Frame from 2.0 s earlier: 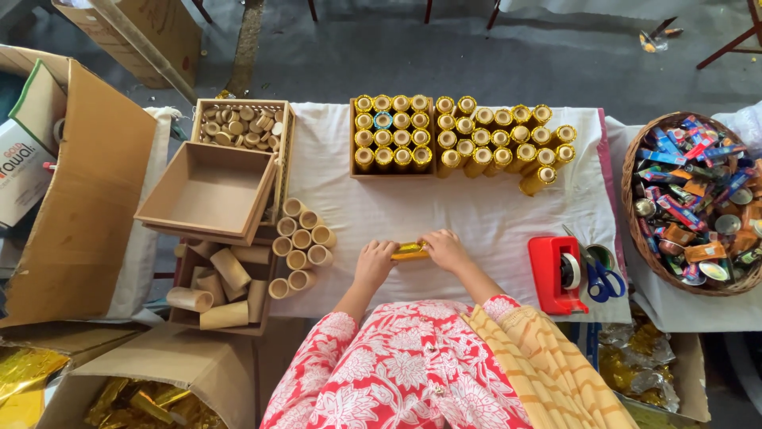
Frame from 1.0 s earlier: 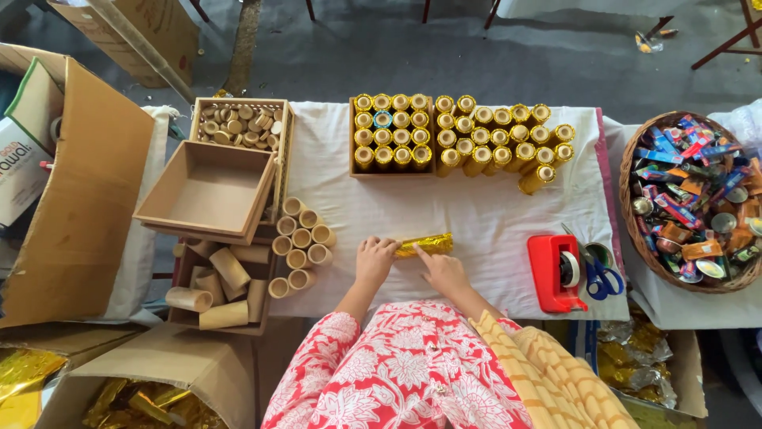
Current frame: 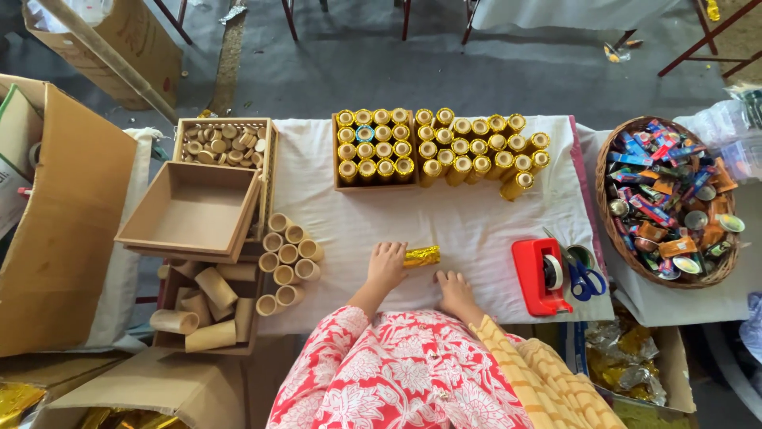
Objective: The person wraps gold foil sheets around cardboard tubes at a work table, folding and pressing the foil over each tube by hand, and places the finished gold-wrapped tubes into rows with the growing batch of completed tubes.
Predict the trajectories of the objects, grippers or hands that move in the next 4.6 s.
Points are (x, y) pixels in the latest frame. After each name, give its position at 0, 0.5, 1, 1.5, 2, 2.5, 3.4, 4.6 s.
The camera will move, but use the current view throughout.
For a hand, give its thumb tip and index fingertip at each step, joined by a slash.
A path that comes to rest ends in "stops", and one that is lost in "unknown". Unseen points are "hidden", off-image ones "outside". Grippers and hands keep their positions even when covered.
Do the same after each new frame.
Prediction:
left hand: (405, 273)/(405, 242) (404, 271)/(402, 248) (397, 276)/(391, 241) (390, 258)/(390, 247) (391, 261)/(395, 250) (389, 259)/(393, 248) (397, 258)/(394, 255) (204, 247)/(194, 275)
right hand: (437, 306)/(437, 280) (435, 307)/(435, 281) (433, 309)/(435, 282) (412, 261)/(409, 251) (408, 260)/(408, 254) (406, 264)/(405, 256) (407, 258)/(412, 257) (397, 271)/(402, 265)

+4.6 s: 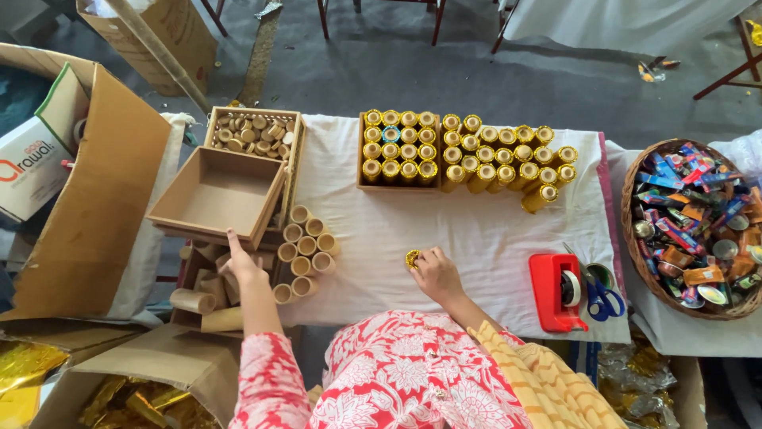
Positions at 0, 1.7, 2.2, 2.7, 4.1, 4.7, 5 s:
stack of empty cardboard trays: (219, 194) hidden hidden hidden (11, 380) stops
small round cardboard cap: hidden hidden hidden hidden hidden (319, 221) (393, 242)

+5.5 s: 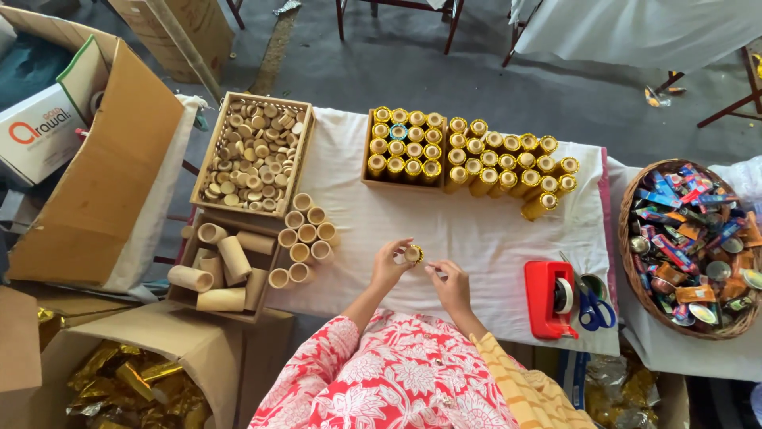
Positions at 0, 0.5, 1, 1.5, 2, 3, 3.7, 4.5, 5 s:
gold foil-wrapped tube: (412, 255) (412, 255) (412, 254) (414, 255) (414, 257) (420, 255) (522, 203) (522, 204) (531, 199)
small round cardboard cap: (413, 253) (414, 253) hidden hidden hidden (422, 252) (523, 200) (526, 201) (534, 196)
left hand: (414, 265)/(412, 238) (410, 263)/(409, 243) (404, 253)/(404, 245) (407, 254)/(405, 245) (399, 261)/(400, 255) (372, 293)/(372, 289) (367, 300)/(366, 295) stops
right hand: (427, 268)/(429, 263) (415, 277)/(412, 258) (412, 288)/(408, 255) (409, 293)/(409, 258) (414, 289)/(410, 257) (411, 263)/(425, 245) (503, 203)/(527, 204) (505, 216)/(518, 215) (514, 202)/(524, 209)

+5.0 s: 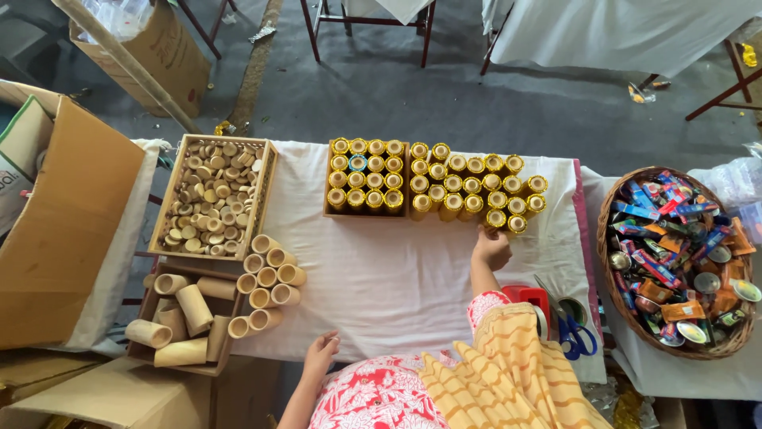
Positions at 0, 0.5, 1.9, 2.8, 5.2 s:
plain cardboard tube: (285, 294) (285, 294) (285, 294) (292, 298) (375, 303)
left hand: (337, 338)/(337, 331) (337, 337)/(337, 332) (287, 331)/(286, 323) (292, 308)/(293, 304) unknown
right hand: (480, 224)/(491, 231) (478, 224)/(490, 232) (389, 328)/(390, 298) (389, 328)/(393, 300) (395, 344)/(398, 310)

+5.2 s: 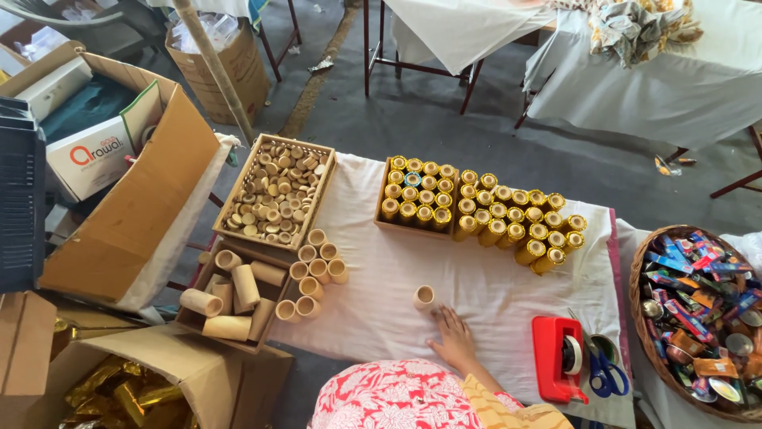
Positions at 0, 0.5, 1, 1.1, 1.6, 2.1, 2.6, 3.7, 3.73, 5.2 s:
gold and silver foil sheet: hidden hidden outside (93, 407) (396, 296) (415, 302) (419, 309) (423, 311) (423, 311) (406, 306)
right hand: (427, 343)/(434, 310) (427, 341)/(435, 309) (435, 328)/(443, 312) (440, 316)/(446, 309) (435, 296)/(432, 287) (435, 311)/(434, 302) (424, 320)/(432, 306) (424, 323)/(434, 315) (422, 326)/(433, 317) (425, 327)/(427, 322)

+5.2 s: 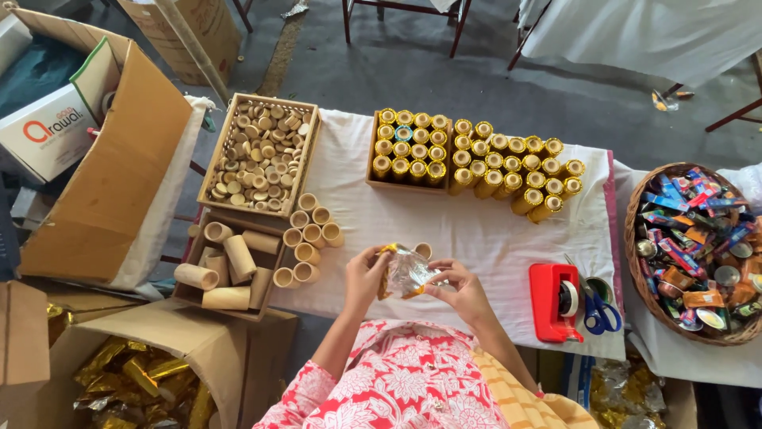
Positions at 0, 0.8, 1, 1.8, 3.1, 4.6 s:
plain cardboard tube: (423, 253) hidden hidden hidden (465, 265) (420, 281)
gold and silver foil sheet: (405, 272) (406, 267) (406, 270) (417, 279) (394, 263) (431, 254)
left hand: (387, 254)/(389, 250) (387, 261)/(369, 236) (374, 253)/(374, 248) (395, 265)/(376, 227) (386, 258)/(394, 257) (403, 296)/(411, 262)
right hand: (427, 291)/(427, 286) (440, 269)/(447, 274) (441, 274)/(447, 269) (444, 265)/(436, 241) (481, 264)/(475, 264) (430, 292)/(426, 268)

